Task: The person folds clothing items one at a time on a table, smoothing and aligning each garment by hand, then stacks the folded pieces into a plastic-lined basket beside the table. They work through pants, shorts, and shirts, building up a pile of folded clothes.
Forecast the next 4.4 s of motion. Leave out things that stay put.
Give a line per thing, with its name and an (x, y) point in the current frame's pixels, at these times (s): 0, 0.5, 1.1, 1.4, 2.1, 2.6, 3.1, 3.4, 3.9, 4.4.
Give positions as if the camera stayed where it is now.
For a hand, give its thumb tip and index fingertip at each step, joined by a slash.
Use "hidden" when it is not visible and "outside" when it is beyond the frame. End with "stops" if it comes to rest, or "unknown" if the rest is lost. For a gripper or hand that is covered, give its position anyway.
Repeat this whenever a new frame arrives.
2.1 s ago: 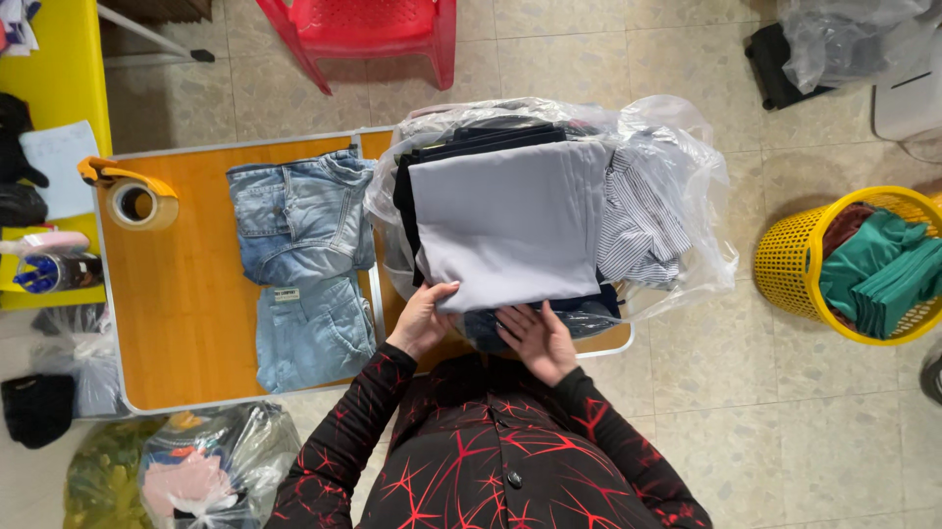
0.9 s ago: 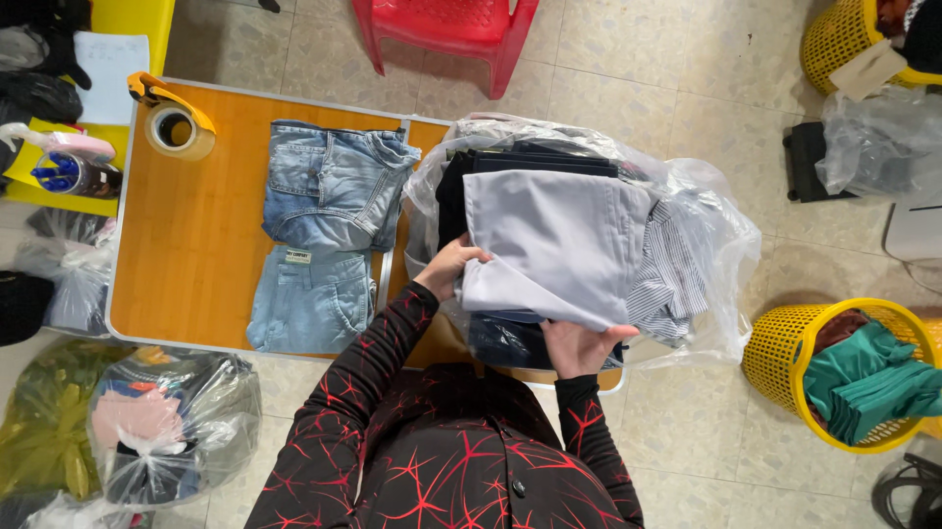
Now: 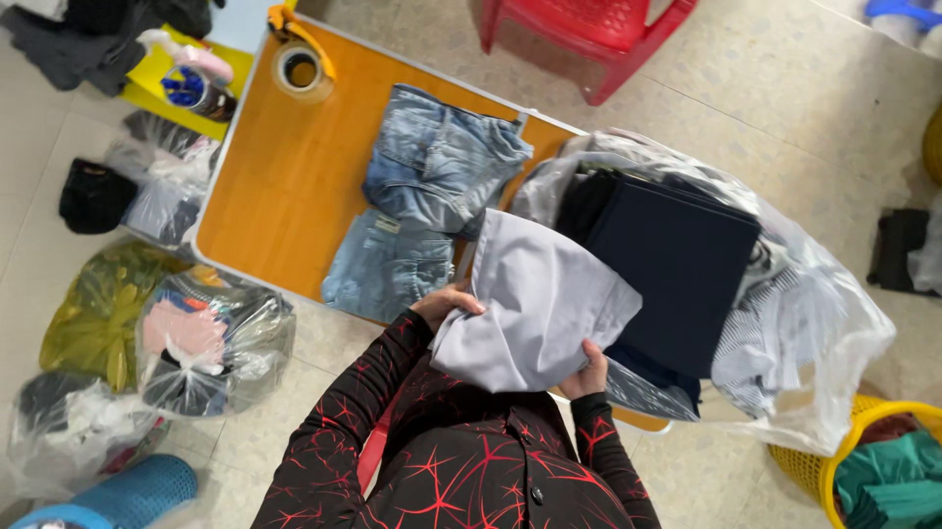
light lavender folded pants: (533, 306) (416, 288) (444, 165) stops
navy folded pants: (671, 282) (671, 282) (671, 282) (671, 282) (658, 275) (677, 277) (603, 304) (438, 277) (379, 273) (387, 269)
left hand: (479, 310)/(498, 286) (364, 272)/(374, 274) (399, 166)/(395, 152) (384, 153)/(367, 125) (541, 315)/(548, 306) (577, 243)/(600, 263) (524, 297)/(540, 273) (370, 304)/(384, 284) (387, 296)/(399, 295) (387, 301)/(391, 327)
right hand: (586, 335)/(565, 314) (472, 284)/(464, 285) (444, 225)/(467, 190) (442, 272)/(451, 246) (610, 334)/(609, 334) (663, 352)/(651, 337) (697, 362)/(650, 330) (494, 302)/(495, 268) (412, 255)/(400, 225) (448, 310)/(440, 276)

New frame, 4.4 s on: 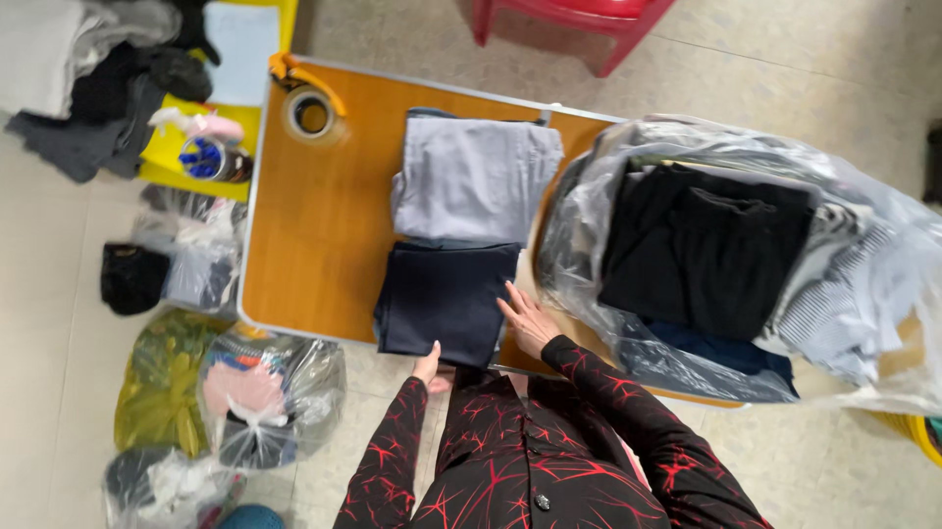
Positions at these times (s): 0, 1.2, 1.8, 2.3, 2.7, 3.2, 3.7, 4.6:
navy folded pants: (446, 303) (466, 312) stops
left hand: (445, 329)/(452, 352) (624, 292)/(600, 269) (624, 289)/(615, 274) (622, 283)/(628, 251) (615, 290)/(597, 251) (633, 269)/(635, 275) (642, 255)/(647, 255) (613, 237)/(641, 253)
right hand: (509, 327)/(495, 294) (661, 306)/(655, 298) (746, 301)/(733, 287) (760, 307)/(769, 297) (736, 310)/(757, 310) (767, 314)/(726, 297) (774, 301)/(745, 290) (673, 287)/(707, 267)

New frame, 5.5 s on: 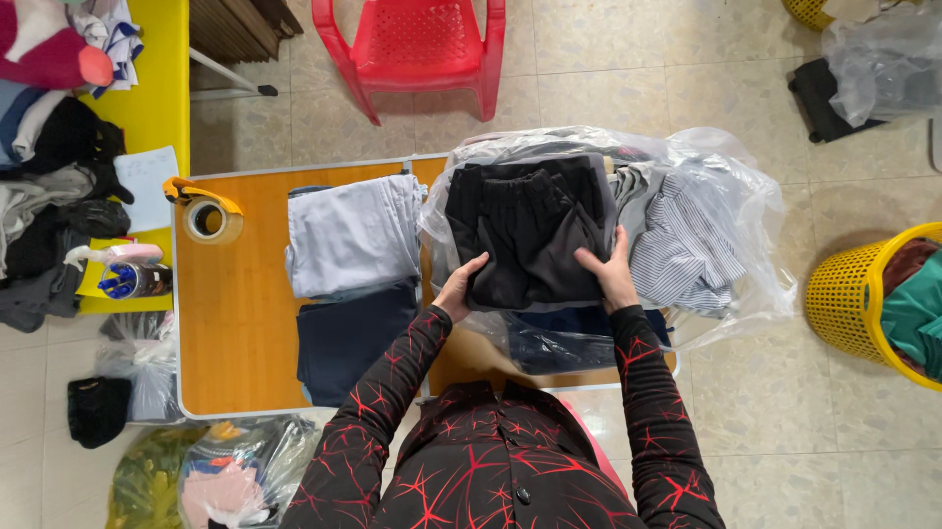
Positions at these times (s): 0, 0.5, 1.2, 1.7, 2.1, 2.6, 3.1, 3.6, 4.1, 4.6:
black and gray folded shorts: (527, 234) (541, 228) (316, 327) (246, 357) (253, 348) (244, 357) stops
left hand: (487, 250)/(503, 259) (499, 255)/(509, 256) (319, 373)/(318, 361) (255, 375)/(249, 378) (273, 372)/(262, 394) (336, 333)/(296, 325) (490, 283)/(484, 267) (477, 252)/(461, 246) (518, 233)/(529, 226) (520, 257)/(519, 240)
right hand: (577, 247)/(616, 219) (590, 249)/(599, 229) (337, 302)/(323, 283) (322, 319)/(302, 289) (439, 359)/(425, 331) (503, 313)/(499, 286) (511, 278)/(497, 249) (572, 247)/(575, 215) (539, 279)/(538, 245) (605, 288)/(553, 283)

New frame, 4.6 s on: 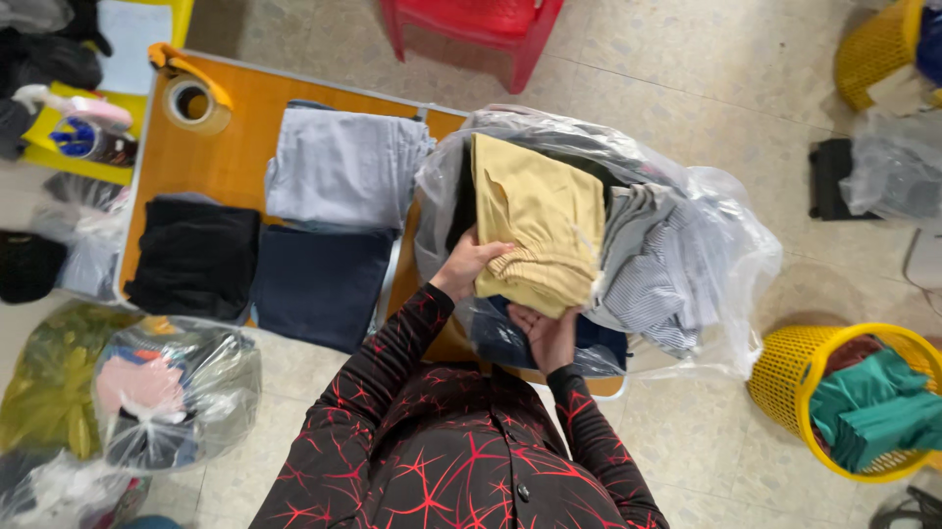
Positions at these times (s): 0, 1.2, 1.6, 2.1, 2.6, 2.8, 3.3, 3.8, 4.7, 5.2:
khaki drawstring shorts: (537, 225) (332, 281) (307, 281) stops
olive green folded pants: (465, 198) (465, 198) (465, 198) (465, 198) (465, 198) (525, 211) (533, 194) (559, 203) (505, 245) (431, 276)
left hand: (510, 244)/(514, 225) (273, 293)/(259, 278) (321, 268)/(286, 238) (501, 338)/(520, 308) (473, 260)/(467, 249) (466, 251)/(459, 240) (487, 225)/(472, 196) (512, 194)/(510, 183) (454, 250)/(466, 252) (372, 294)/(385, 298)
right hand: (583, 299)/(533, 279) (368, 332)/(366, 307) (412, 317)/(414, 302) (513, 347)/(535, 313) (511, 347)/(528, 311) (505, 324)/(523, 283) (548, 230)/(574, 207) (590, 233)/(606, 219) (512, 305)/(498, 304) (517, 281)/(501, 274)

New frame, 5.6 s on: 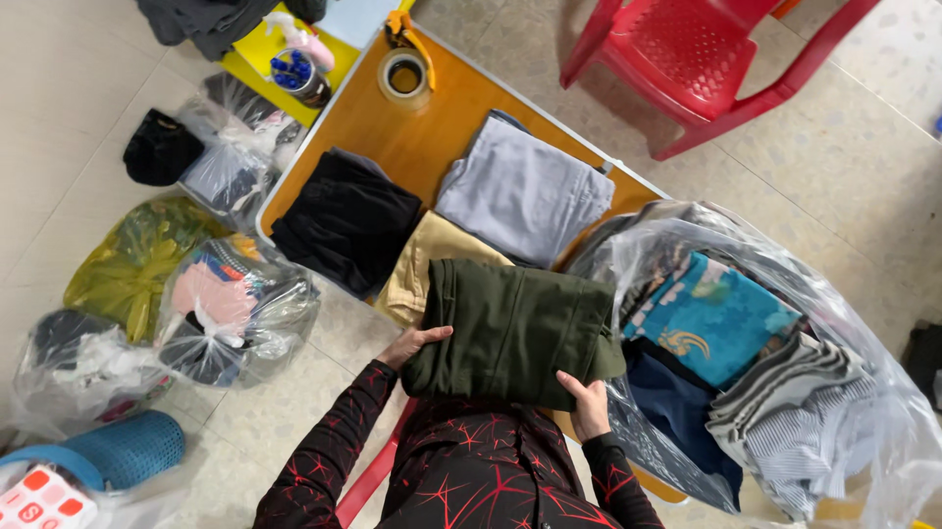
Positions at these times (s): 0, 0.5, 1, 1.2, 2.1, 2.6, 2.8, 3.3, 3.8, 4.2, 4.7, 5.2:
olive green folded pants: (512, 334) (403, 279) (341, 210) stops
striped shirt with gray folded garments: (798, 419) (798, 419) (798, 419) (798, 419) (798, 419) (775, 416) (774, 416) (777, 419) (787, 419) (720, 400) (672, 408) (548, 313)
left hand: (448, 328)/(460, 328) (353, 303)/(356, 289) (327, 255)/(298, 249) (337, 265)/(284, 249) (644, 403)/(673, 374) (731, 405)/(726, 361) (732, 396)/(716, 345) (766, 400)/(738, 397) (792, 389)/(785, 395) (691, 363)/(685, 357) (627, 389)/(633, 377) (490, 300)/(493, 286)
right hand: (562, 376)/(560, 367) (453, 295)/(464, 255) (407, 242)/(406, 196) (465, 310)/(461, 284) (724, 442)/(779, 456) (767, 438)/(794, 430) (782, 448)/(803, 440) (729, 432)/(759, 423) (756, 498)/(733, 470) (777, 506)/(747, 461) (724, 461)/(722, 446) (591, 369)/(608, 335)

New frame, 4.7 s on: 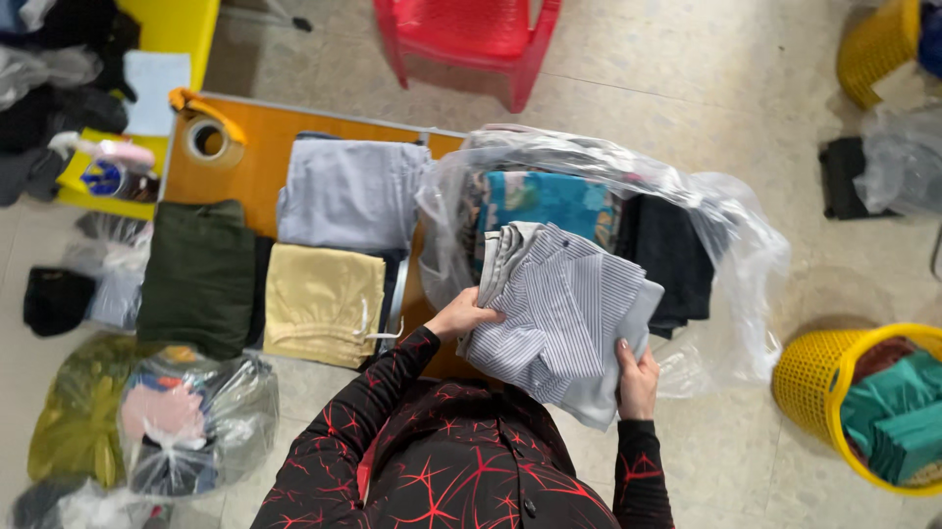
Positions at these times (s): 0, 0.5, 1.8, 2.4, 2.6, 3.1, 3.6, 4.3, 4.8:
striped shirt with gray folded garments: (559, 316) (404, 282) (346, 191) stops
turquoise floral garment: (548, 206) (548, 206) (548, 206) (548, 206) (548, 206) (548, 206) (548, 206) (531, 218) (528, 212)
dark patterned garment: hidden hidden hidden (625, 231) (625, 231) (625, 231) (625, 231) (625, 231) (599, 238)
left hand: (502, 317)/(509, 304) (347, 294)/(351, 282) (313, 216)/(272, 189) (529, 349)/(538, 314) (523, 367)/(540, 324) (514, 367)/(537, 323) (508, 368)/(538, 330) (554, 276)/(553, 219) (544, 226)/(540, 216)
right hand: (622, 342)/(622, 330) (452, 313)/(461, 277) (388, 296)/(385, 279) (531, 354)/(553, 318) (525, 364)/(551, 322) (522, 362)/(548, 319) (551, 300)/(565, 275) (546, 254)/(551, 234) (573, 248)/(609, 234)

